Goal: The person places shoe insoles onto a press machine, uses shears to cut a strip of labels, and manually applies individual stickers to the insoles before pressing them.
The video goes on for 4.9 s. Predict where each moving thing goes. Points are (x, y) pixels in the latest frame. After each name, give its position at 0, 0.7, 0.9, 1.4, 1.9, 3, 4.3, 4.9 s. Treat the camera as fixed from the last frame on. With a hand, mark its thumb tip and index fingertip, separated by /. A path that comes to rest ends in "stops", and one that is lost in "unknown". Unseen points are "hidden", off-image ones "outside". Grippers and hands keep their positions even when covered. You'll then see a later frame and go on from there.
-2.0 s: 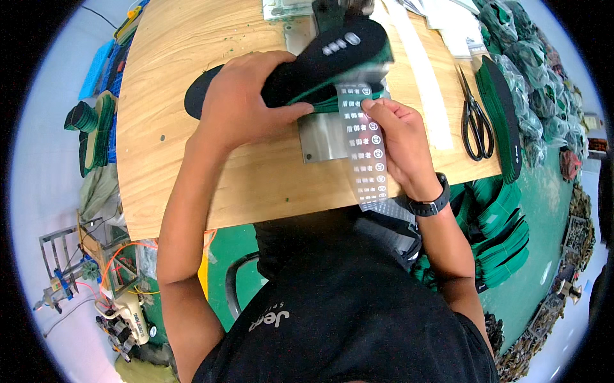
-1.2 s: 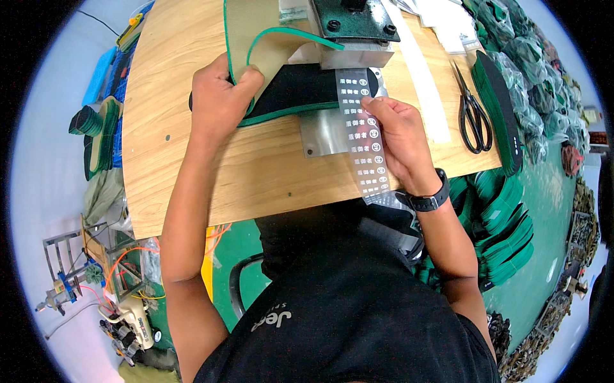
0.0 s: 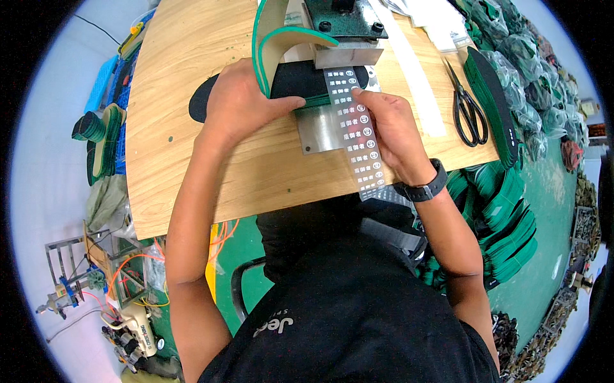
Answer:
stack of black and green insoles: (281, 79) (276, 78) (280, 79) (276, 80) (276, 84) (269, 81) (267, 84) (282, 82)
clear strip of white labels: (357, 132) (385, 143) (384, 137) (357, 133) (355, 138) (355, 133) (354, 134) (355, 138)
left hand: (294, 103)/(275, 76) (289, 97)/(271, 76) (275, 85)/(269, 75) (252, 71)/(250, 78) (270, 83)/(265, 70) (248, 71)/(244, 81) (249, 70)/(246, 76) (291, 103)/(281, 61)
right hand: (357, 91)/(352, 108) (391, 98)/(383, 104) (390, 94)/(381, 100) (356, 94)/(351, 108) (354, 93)/(350, 110) (353, 94)/(350, 109) (355, 94)/(350, 110) (362, 90)/(354, 109)

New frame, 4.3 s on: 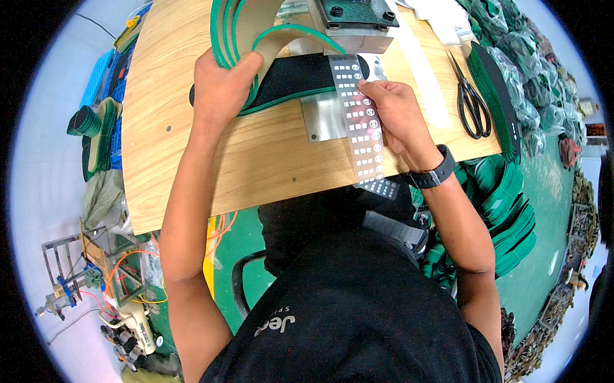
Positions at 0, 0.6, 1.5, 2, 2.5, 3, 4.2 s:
stack of black and green insoles: (272, 70) (287, 69) (265, 72) (270, 73) (288, 70) (284, 68) (287, 64)
left hand: (254, 55)/(249, 62) (295, 90)/(286, 48) (251, 57)/(244, 61) (262, 64)/(252, 66) (291, 91)/(287, 41) (291, 90)/(284, 42) (289, 90)/(283, 44)

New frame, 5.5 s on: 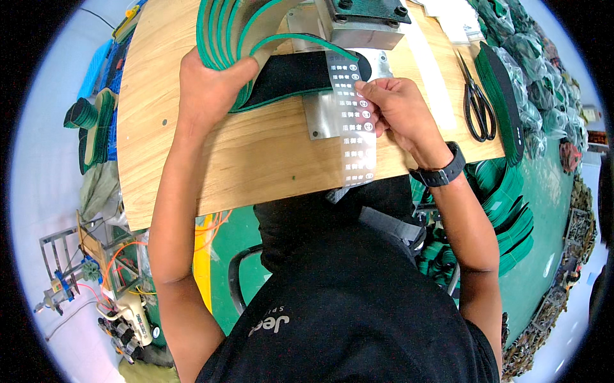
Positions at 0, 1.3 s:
left hand: (249, 61)/(240, 57) (267, 64)/(258, 54)

